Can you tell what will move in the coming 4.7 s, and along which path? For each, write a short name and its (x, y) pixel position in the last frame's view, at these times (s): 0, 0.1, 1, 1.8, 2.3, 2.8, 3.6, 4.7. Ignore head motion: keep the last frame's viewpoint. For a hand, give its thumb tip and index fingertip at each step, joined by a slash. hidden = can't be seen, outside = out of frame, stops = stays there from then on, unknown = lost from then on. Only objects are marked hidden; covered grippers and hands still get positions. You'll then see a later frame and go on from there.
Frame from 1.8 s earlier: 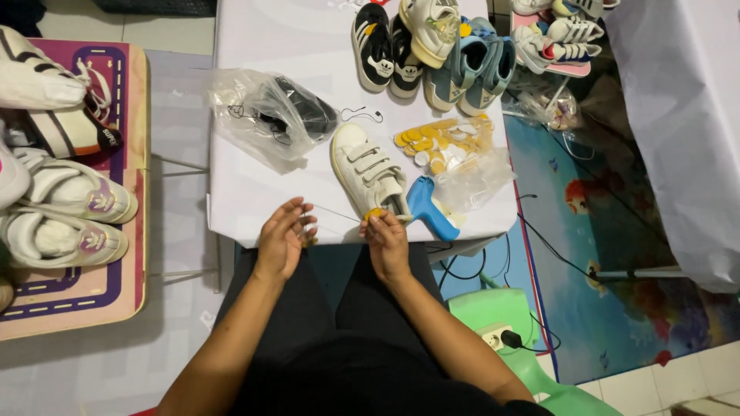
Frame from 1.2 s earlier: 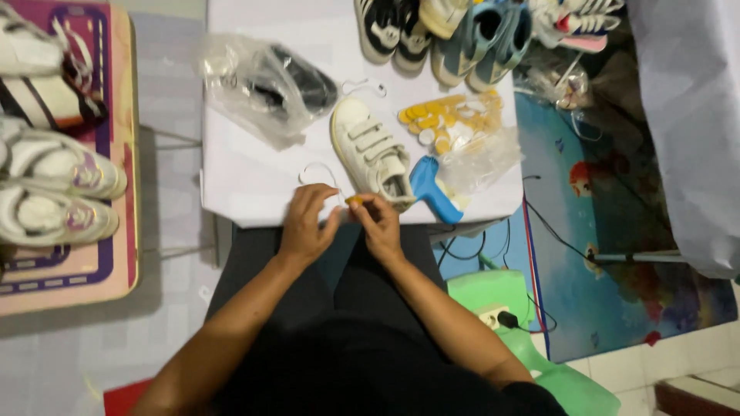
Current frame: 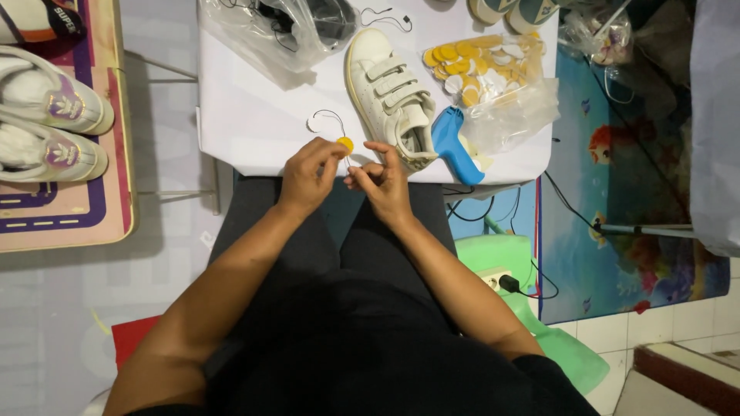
yellow round tag: (345, 144) (353, 150) (356, 161) (355, 159) (346, 139) (351, 138) (353, 147) (350, 145)
thin black tag string: (338, 118) (338, 117) (340, 119) (341, 119) (342, 107) (341, 109) (343, 110) (329, 131)
left hand: (334, 152)/(345, 150) (338, 160)/(351, 161) (353, 173)/(350, 175) (353, 172)/(349, 172) (344, 161)/(350, 151) (352, 171)/(353, 150) (350, 165)/(350, 162) (351, 160)/(348, 158)
right hand: (352, 169)/(366, 145) (351, 170)/(365, 143) (355, 178)/(362, 141) (354, 177)/(362, 144) (366, 167)/(365, 150) (361, 164)/(366, 152) (356, 170)/(354, 158) (358, 163)/(358, 159)

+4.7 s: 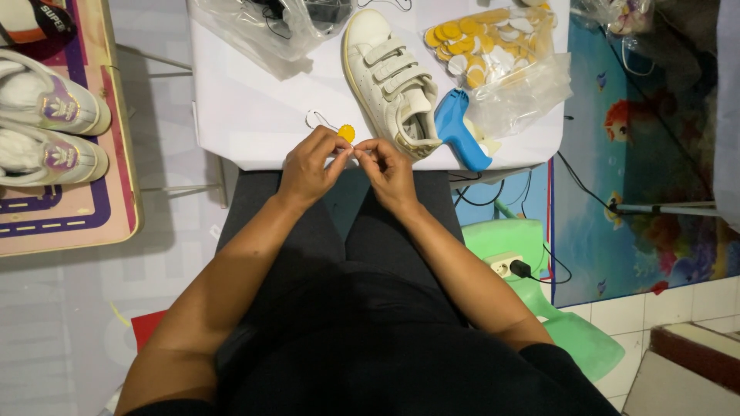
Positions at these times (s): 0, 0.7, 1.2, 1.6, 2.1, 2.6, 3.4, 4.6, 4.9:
yellow round tag: (346, 134) (352, 150) (351, 149) (352, 149) (352, 151) (351, 150) (351, 154) (351, 160) (348, 160)

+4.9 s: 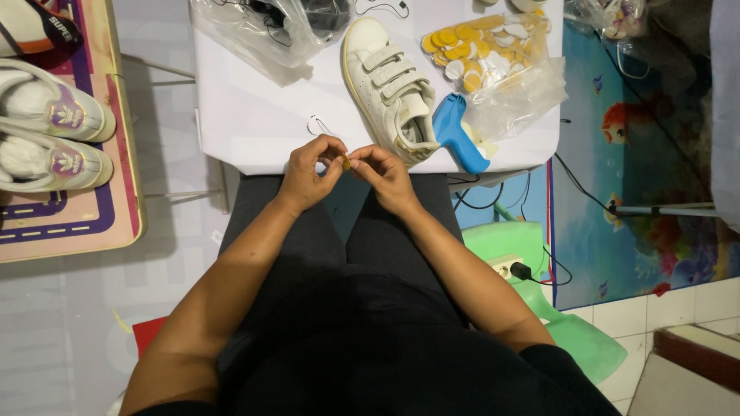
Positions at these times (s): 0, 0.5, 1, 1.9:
right hand: (350, 161)/(348, 157) (353, 161)/(350, 158) (357, 157)/(354, 155) (366, 151)/(362, 149)

